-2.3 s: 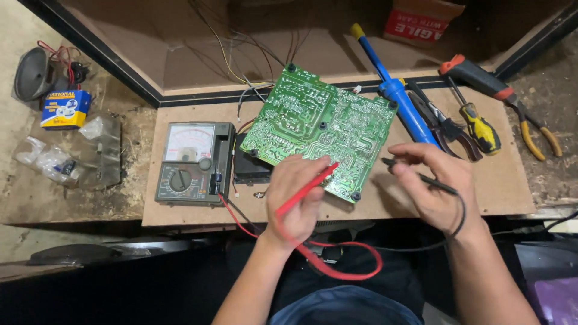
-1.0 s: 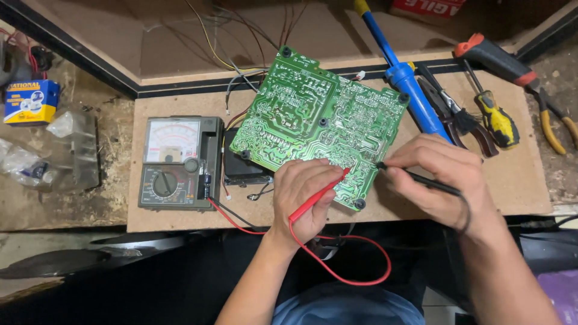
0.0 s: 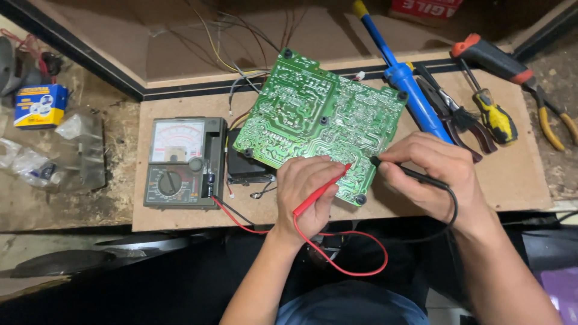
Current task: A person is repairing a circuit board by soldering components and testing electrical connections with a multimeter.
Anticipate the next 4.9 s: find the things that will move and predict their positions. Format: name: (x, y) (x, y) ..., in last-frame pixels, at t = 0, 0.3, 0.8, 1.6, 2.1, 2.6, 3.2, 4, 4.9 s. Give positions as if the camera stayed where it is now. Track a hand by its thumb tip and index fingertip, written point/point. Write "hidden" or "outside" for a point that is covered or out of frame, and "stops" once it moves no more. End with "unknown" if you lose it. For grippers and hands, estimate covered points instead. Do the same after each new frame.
red multimeter probe: (321, 191) (319, 191) (310, 199) (311, 199) (308, 197) stops
black multimeter probe: (411, 173) (418, 174) (409, 196) (400, 193) (391, 189) (395, 188) (395, 186) (398, 189) (393, 188)
left hand: (342, 184)/(341, 168) (342, 185)/(341, 169) (339, 191)/(339, 177) (340, 190)/(338, 181) (335, 189)/(331, 179) stops
right hand: (386, 172)/(388, 164) (390, 174)/(392, 165) (380, 183)/(378, 185) (372, 194)/(372, 187) (368, 196)/(367, 184) (367, 190)/(368, 185) (366, 193)/(368, 185) (370, 194)/(368, 183) (367, 197)/(364, 187)

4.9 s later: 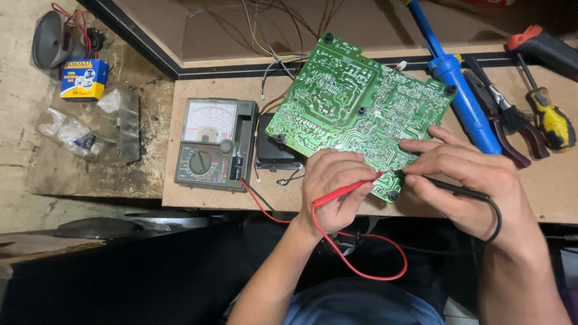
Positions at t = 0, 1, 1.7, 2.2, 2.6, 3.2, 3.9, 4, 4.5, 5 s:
red multimeter probe: (344, 190) (344, 189) (332, 185) (391, 153) (394, 155) (390, 158) (384, 156) (383, 157) (390, 153) (390, 155)
black multimeter probe: (443, 185) (442, 186) (479, 169) (476, 148) (476, 140) (476, 139) (471, 132) stops
left hand: (375, 184)/(372, 174) (376, 182)/(373, 173) (362, 173)/(357, 161) (409, 149)/(412, 133) (413, 152)/(418, 131) (411, 152)/(416, 135) (403, 153)/(406, 134) (404, 152)/(406, 134) (410, 150)/(415, 129) (409, 151)/(414, 131)
right hand: (411, 193)/(409, 182) (410, 191)/(409, 180) (441, 165)/(446, 150) (443, 146)/(446, 135) (444, 138)/(446, 128) (445, 136)/(443, 126) stops

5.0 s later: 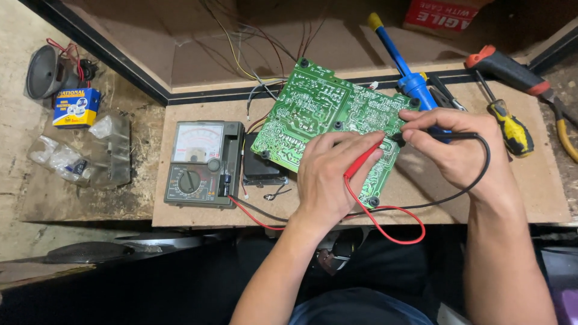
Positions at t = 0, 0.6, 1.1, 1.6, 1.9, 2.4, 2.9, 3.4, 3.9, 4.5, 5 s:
red multimeter probe: (364, 159) (357, 159) (356, 162) (338, 169) (331, 170) (337, 172) (340, 173) (338, 172) (338, 174) (340, 175) (332, 191)
black multimeter probe: (436, 136) (431, 135) (431, 136) (433, 178) (424, 182) (420, 182) stops
left hand: (380, 154)/(383, 137) (374, 156)/(376, 139) (374, 156)/(376, 138) (365, 170)/(366, 161) (356, 173)/(358, 169) (359, 174)/(360, 173) (362, 173)/(360, 171) (358, 173)/(357, 170) stops
right hand: (410, 138)/(408, 131) (408, 136)/(405, 129) (406, 137)/(405, 129) (403, 181)/(402, 181) (393, 190)/(392, 183) (390, 187)/(390, 181) stops

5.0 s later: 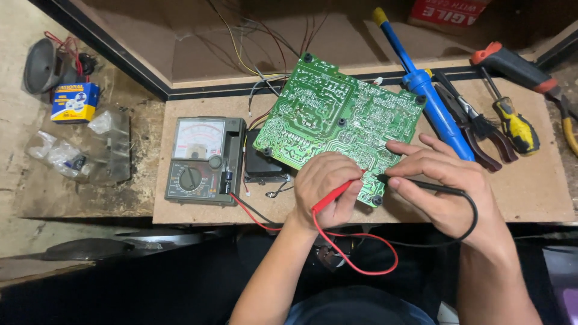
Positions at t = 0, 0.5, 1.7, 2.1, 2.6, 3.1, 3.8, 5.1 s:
red multimeter probe: (336, 192) (342, 188) (360, 135) (363, 136) (311, 163) (306, 168) (312, 169) (307, 172)
black multimeter probe: (423, 185) (443, 165) (432, 148) (431, 147) (435, 151) (418, 144) (402, 152) (386, 142)
left hand: (365, 178)/(360, 173) (367, 172)/(364, 168) (378, 138)/(379, 128) (380, 139)/(380, 127) (334, 143)/(332, 131) (329, 152)/(330, 146) (334, 151)/(330, 144) (330, 153)/(324, 147)
right hand: (392, 192)/(391, 185) (412, 159)/(412, 150) (406, 142)/(408, 136) (405, 141)/(408, 132) (407, 146)/(409, 135) (389, 131)/(388, 136) (374, 150)/(372, 144) (365, 148)/(362, 143)

